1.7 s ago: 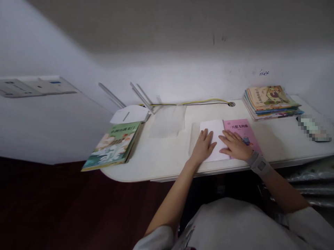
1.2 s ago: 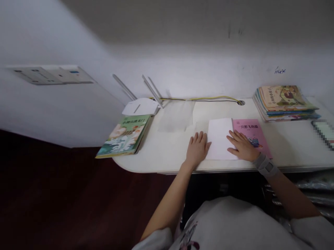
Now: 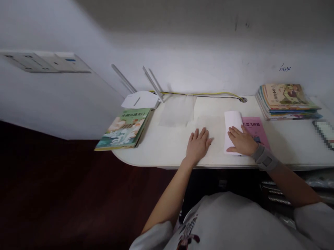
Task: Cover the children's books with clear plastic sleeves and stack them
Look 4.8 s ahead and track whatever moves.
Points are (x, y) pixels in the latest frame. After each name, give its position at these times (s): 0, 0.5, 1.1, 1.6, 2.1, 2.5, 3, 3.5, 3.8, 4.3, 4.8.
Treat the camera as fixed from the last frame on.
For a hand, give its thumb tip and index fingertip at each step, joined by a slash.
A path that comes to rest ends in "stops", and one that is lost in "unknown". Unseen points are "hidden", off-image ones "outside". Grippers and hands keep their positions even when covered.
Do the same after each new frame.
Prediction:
left hand: (210, 140)/(208, 132) (211, 140)/(208, 132) (212, 141)/(208, 132) (213, 141)/(208, 133) (212, 142)/(207, 131) (214, 144)/(210, 132) (216, 146)/(214, 133) (216, 146)/(213, 132) unknown
right hand: (226, 149)/(226, 134) (221, 146)/(221, 137) (225, 125)/(226, 114) (223, 127)/(227, 120) (222, 128)/(224, 122) (220, 124)/(219, 120) (230, 158)/(223, 149) (233, 154)/(226, 151) (229, 156)/(221, 151) (230, 133)/(230, 119) (226, 140)/(227, 124)

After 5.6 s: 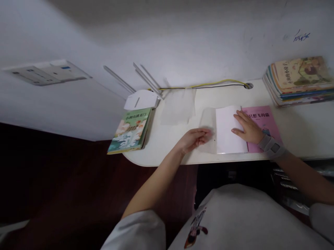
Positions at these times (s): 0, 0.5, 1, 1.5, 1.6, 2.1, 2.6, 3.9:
left hand: (204, 134)/(211, 133) (206, 152)/(218, 148) (204, 163)/(218, 154) (205, 153)/(218, 155) (204, 153)/(217, 155) (200, 147)/(203, 150) (219, 139)/(210, 124) (242, 125)/(241, 115)
right hand: (232, 130)/(232, 115) (233, 129)/(231, 117) (232, 129)/(231, 118) (232, 129)/(230, 118) (232, 129)/(230, 119) (234, 127)/(231, 117) (230, 136)/(231, 117) (245, 112)/(242, 109)

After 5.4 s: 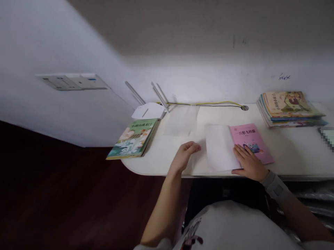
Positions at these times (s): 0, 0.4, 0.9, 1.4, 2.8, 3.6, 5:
pink children's book: (236, 146) (226, 144) (229, 144) (229, 143) (232, 144) (230, 143) (230, 141)
clear plastic sleeve: (201, 147) (226, 140) (229, 141) stops
left hand: (199, 146)/(199, 152) (226, 148)/(224, 134) (221, 147)/(214, 133) (209, 128)/(207, 131) (233, 146)/(225, 134) (232, 144)/(230, 132) (215, 132)/(214, 124)
right hand: (232, 170)/(232, 149) (245, 158)/(241, 157) (246, 149)/(250, 135) (245, 128)/(247, 133) (244, 126)/(242, 123) (226, 142)/(226, 132) (241, 130)/(239, 125)

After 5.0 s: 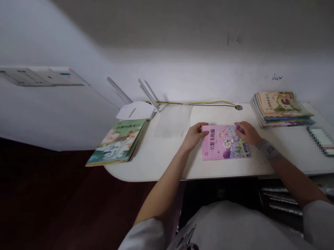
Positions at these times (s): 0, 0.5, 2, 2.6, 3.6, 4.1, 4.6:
pink children's book: (225, 142) (226, 142) (227, 143) (225, 145) (227, 137) (285, 95) (281, 98)
clear plastic sleeve: (225, 142) (226, 142) (227, 143) (224, 145) (222, 136) (284, 95) (280, 98)
left hand: (210, 133)/(209, 125) (208, 127)/(203, 134) (225, 130)/(219, 129) (208, 131)/(206, 134) (206, 141)/(203, 134) (269, 102)/(264, 95) (265, 102)/(263, 97)
right hand: (236, 130)/(234, 126) (238, 124)/(238, 127) (233, 139)/(235, 129) (232, 139)/(234, 129) (242, 129)/(238, 129) stops

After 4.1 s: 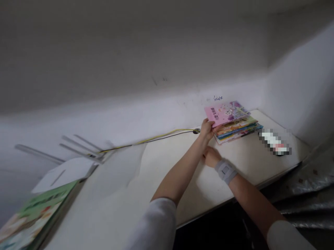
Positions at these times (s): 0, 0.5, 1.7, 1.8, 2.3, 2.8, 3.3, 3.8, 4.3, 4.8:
pink children's book: (226, 112) (225, 115) (222, 120) stops
clear plastic sleeve: (115, 175) (115, 175) (113, 177) (114, 178) (83, 175) (169, 177) (177, 172) (166, 186) (147, 202) (147, 202)
green children's book: (34, 219) (34, 219) (34, 219) (34, 219) (34, 219) (34, 219) (34, 219) (34, 219) (34, 219) (26, 236)
left hand: (215, 122)/(211, 116) (214, 122)/(213, 118) (102, 194)/(110, 191) (102, 194)/(110, 192) (97, 186)/(104, 181) (166, 197)/(173, 184) (176, 175)/(181, 172) (158, 200)/(175, 195) (69, 215)/(68, 208) (35, 231)/(40, 227)
right hand: (202, 155)/(200, 155) (203, 155)/(199, 154) (206, 157)/(203, 154) (206, 157)/(203, 154) (206, 156)/(203, 154) (206, 150)/(206, 147) (204, 151)/(205, 146) (206, 160)/(202, 147) (187, 203)/(183, 187) (195, 193)/(191, 179)

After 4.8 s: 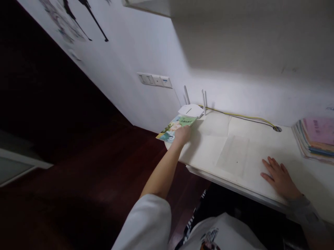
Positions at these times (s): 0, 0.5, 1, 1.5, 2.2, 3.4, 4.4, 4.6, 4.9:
clear plastic sleeve: (244, 158) (244, 158) (244, 158) (244, 158) (244, 158) (279, 162) (282, 169) (280, 172) (284, 173)
green children's book: (177, 128) (236, 147) (234, 153) (235, 153) (237, 150) (240, 152) (242, 159) (241, 160) (244, 159)
left hand: (190, 129)/(189, 128) (229, 141)/(230, 137) (223, 148)/(223, 143) (224, 148)/(224, 144) (235, 148)/(235, 137) (270, 169)/(268, 158) (271, 176)/(271, 161) (270, 177)/(270, 159) (274, 179)/(273, 160)
right hand: (263, 174)/(262, 161) (268, 175)/(267, 163) (262, 173)/(262, 162) (245, 177)/(245, 164) (245, 176)/(244, 164) (277, 175)/(276, 162) (275, 173)/(275, 164) (276, 169)/(279, 158) (274, 170)/(279, 157)

